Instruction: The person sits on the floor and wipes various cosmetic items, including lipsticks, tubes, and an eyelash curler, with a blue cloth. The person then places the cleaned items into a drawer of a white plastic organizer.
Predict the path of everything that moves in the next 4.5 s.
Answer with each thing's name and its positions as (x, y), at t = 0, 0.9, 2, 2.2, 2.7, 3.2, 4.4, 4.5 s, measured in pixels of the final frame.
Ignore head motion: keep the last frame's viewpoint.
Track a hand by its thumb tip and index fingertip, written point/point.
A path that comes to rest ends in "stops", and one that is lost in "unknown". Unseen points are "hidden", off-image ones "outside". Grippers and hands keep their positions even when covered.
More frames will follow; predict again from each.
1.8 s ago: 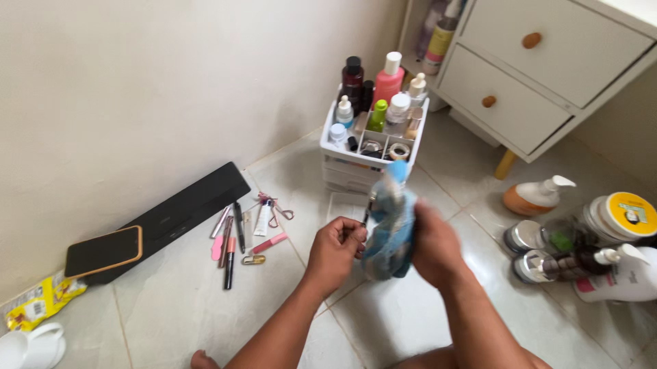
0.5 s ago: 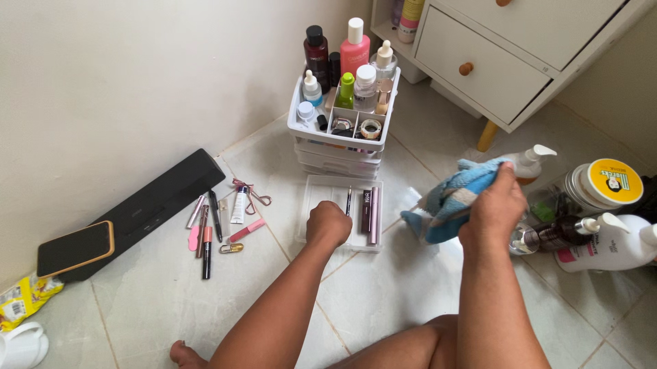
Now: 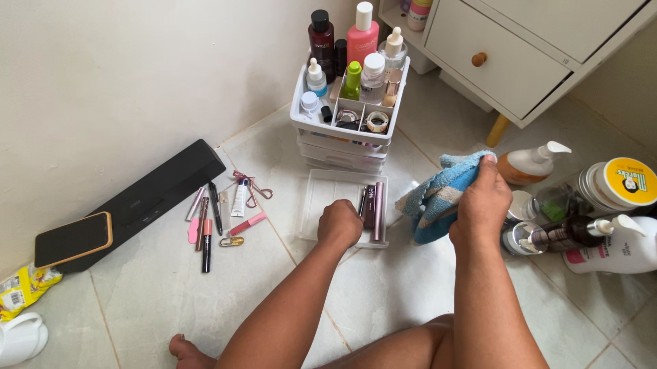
blue and white striped cloth: (441, 197) (433, 181) (353, 225) (358, 219) (367, 199) (349, 198) (473, 178) (469, 177)
small white tube with dark cap: (240, 199) (243, 194) (333, 185) (335, 185) (308, 218) hidden (360, 210) (359, 210)
left hand: (361, 219)/(356, 220) (248, 205)/(239, 205) (334, 220)/(332, 221) (346, 204)/(332, 194) (279, 175)/(303, 181) (325, 183)/(329, 165) (355, 200)/(351, 198) (351, 202)/(348, 199)
right hand: (493, 158)/(469, 168) (483, 146)/(460, 143) (354, 193)/(345, 188) (363, 186)/(350, 183) (393, 172)/(374, 161) (341, 202)/(348, 200) (505, 147)/(498, 150) (502, 147)/(494, 152)

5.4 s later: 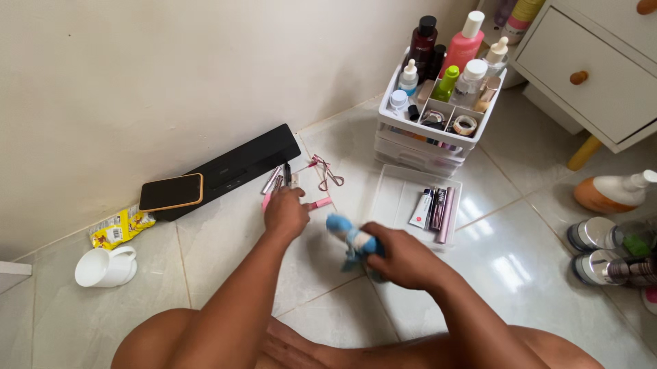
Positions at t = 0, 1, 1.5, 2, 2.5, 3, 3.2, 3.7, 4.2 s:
blue and white striped cloth: (354, 243) (416, 224) (397, 192) (396, 199) (539, 218) (514, 218) (515, 216) (419, 209) (350, 250)
pink lip gloss tube: (317, 204) (407, 215) (383, 179) (372, 185) (417, 194) (426, 203) (424, 207) (425, 204) (426, 201)
left hand: (306, 206)/(301, 196) (409, 222)/(404, 216) (382, 191)/(394, 196) (375, 186)/(382, 198) (419, 199)/(412, 204) (424, 203)/(420, 205) (418, 202)/(416, 201) (386, 186)/(404, 192) (337, 231)/(344, 224)
right hand: (368, 260)/(360, 238) (434, 181)/(422, 211) (386, 205)/(386, 194) (390, 223)/(397, 207) (579, 171)/(578, 181) (538, 173)/(538, 186) (561, 172)/(551, 187) (432, 196)/(424, 183) (344, 260)/(348, 246)

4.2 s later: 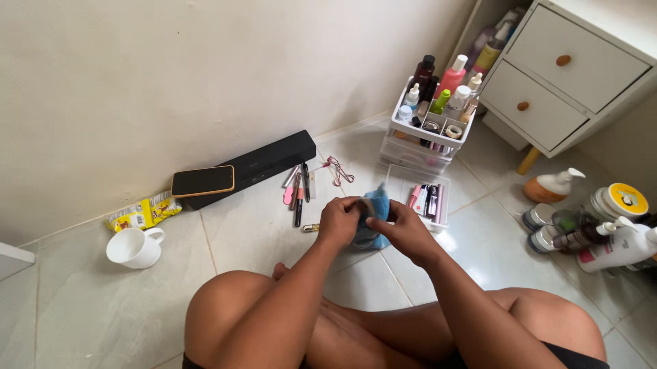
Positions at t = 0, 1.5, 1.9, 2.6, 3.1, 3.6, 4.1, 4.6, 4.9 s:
blue and white striped cloth: (373, 218) (387, 209) (392, 184) (395, 191) (386, 200) (389, 190) (417, 206) (487, 204) (475, 202)
black and peach makeup tube: (299, 207) (305, 191) (332, 186) (394, 175) (383, 171) (376, 165) (365, 168) (408, 180) (405, 191)
left hand: (360, 205)/(363, 201) (309, 206)/(306, 204) (384, 208)/(384, 198) (387, 203)/(387, 194) (383, 201)/(388, 187) (381, 183)/(387, 189) (371, 162)/(367, 157) (408, 180)/(405, 176) (410, 182)/(405, 190)
right hand: (372, 223)/(371, 215) (405, 186)/(390, 192) (398, 180)/(395, 173) (406, 178)/(397, 179) (388, 189)/(380, 194) (396, 175)/(388, 179) (448, 172)/(438, 179) (498, 166)/(487, 175) (482, 166)/(472, 173)

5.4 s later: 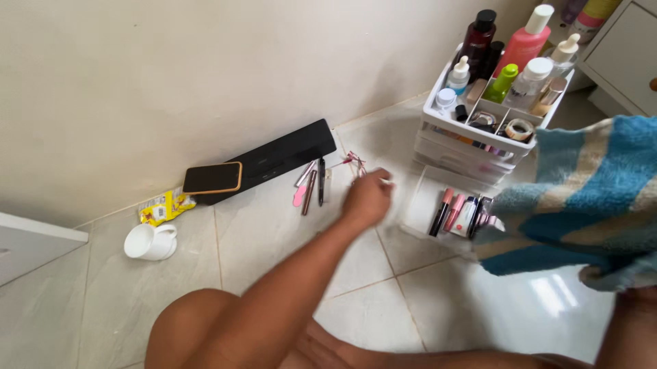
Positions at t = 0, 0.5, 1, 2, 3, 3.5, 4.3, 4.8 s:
blue and white striped cloth: (575, 205) (483, 239) (460, 220) (423, 232) (564, 255) (601, 258) (515, 225) (502, 228)
brown cosmetic pencil: (308, 193) (311, 183) (404, 193) (434, 182) (452, 177) (444, 198) hidden hidden
black pen: (321, 181) (321, 181) (321, 181) (321, 181) (321, 181) (321, 181) (330, 169) (335, 173)
left hand: (392, 186)/(390, 178) (308, 202)/(309, 204) (385, 214)/(384, 211) (413, 235)/(424, 222) (460, 181)/(456, 175) (442, 196)/(440, 199) (338, 181)/(333, 186) (336, 191)/(337, 193)
right hand: (600, 218)/(576, 215) (501, 219)/(480, 221) (482, 197)/(469, 189) (438, 215)/(424, 216) outside/(628, 224) outside (607, 182)/(548, 178) (574, 182)/(520, 181)

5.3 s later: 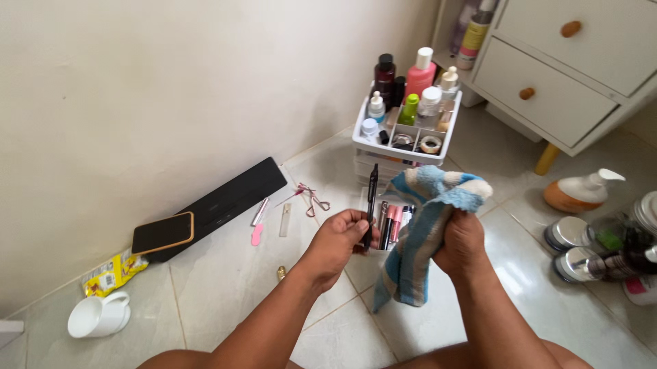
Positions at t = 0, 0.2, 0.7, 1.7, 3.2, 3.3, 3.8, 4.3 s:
blue and white striped cloth: (423, 223) (425, 220) (409, 232) (404, 238) (459, 245) (459, 245) (455, 247) (451, 247)
black pen: (371, 205) (375, 208) (385, 231) (367, 196) (351, 202) (354, 199) (382, 209) (383, 219)
left hand: (365, 221)/(373, 223) (370, 221)/(380, 224) (393, 242)/(399, 242) (380, 218)/(384, 215) (329, 160)/(347, 164) (328, 158)/(347, 164) (383, 196)/(380, 192) (373, 212)/(375, 214)
right hand: (464, 189)/(429, 183) (451, 187)/(424, 188) (422, 191)/(409, 193) (406, 204)/(394, 215) (491, 188)/(478, 198) (492, 187)/(480, 196) (481, 191)/(471, 205) (475, 193)/(465, 207)

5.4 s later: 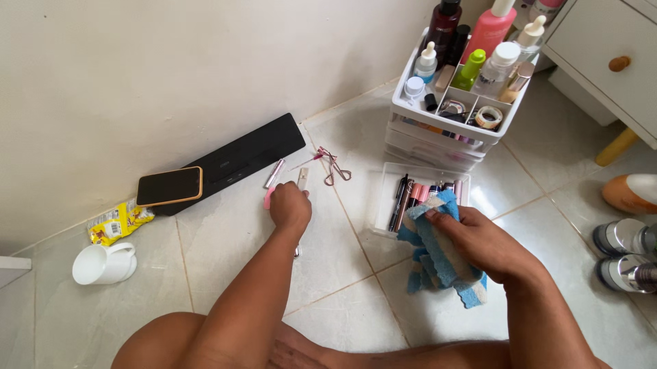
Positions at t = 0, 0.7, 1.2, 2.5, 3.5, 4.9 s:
blue and white striped cloth: (439, 249) (419, 222) (434, 229) (496, 231) (486, 233) (379, 224)
small clear flat stick: (303, 179) (401, 216) (425, 219) hidden (384, 209) hidden
slim silver-pink tube: (274, 173) (274, 173) (274, 173) (274, 173) (274, 173) (363, 220)
left hand: (306, 194)/(298, 196) (403, 221)/(405, 222) (425, 225)/(428, 231) (390, 187)/(385, 185) (360, 185)/(357, 181) (366, 215)/(372, 221)
right hand: (431, 212)/(431, 226) (418, 198)/(407, 190) (465, 179)/(434, 199) (580, 163)/(551, 191) (537, 167)/(509, 185) (385, 231)/(381, 222)

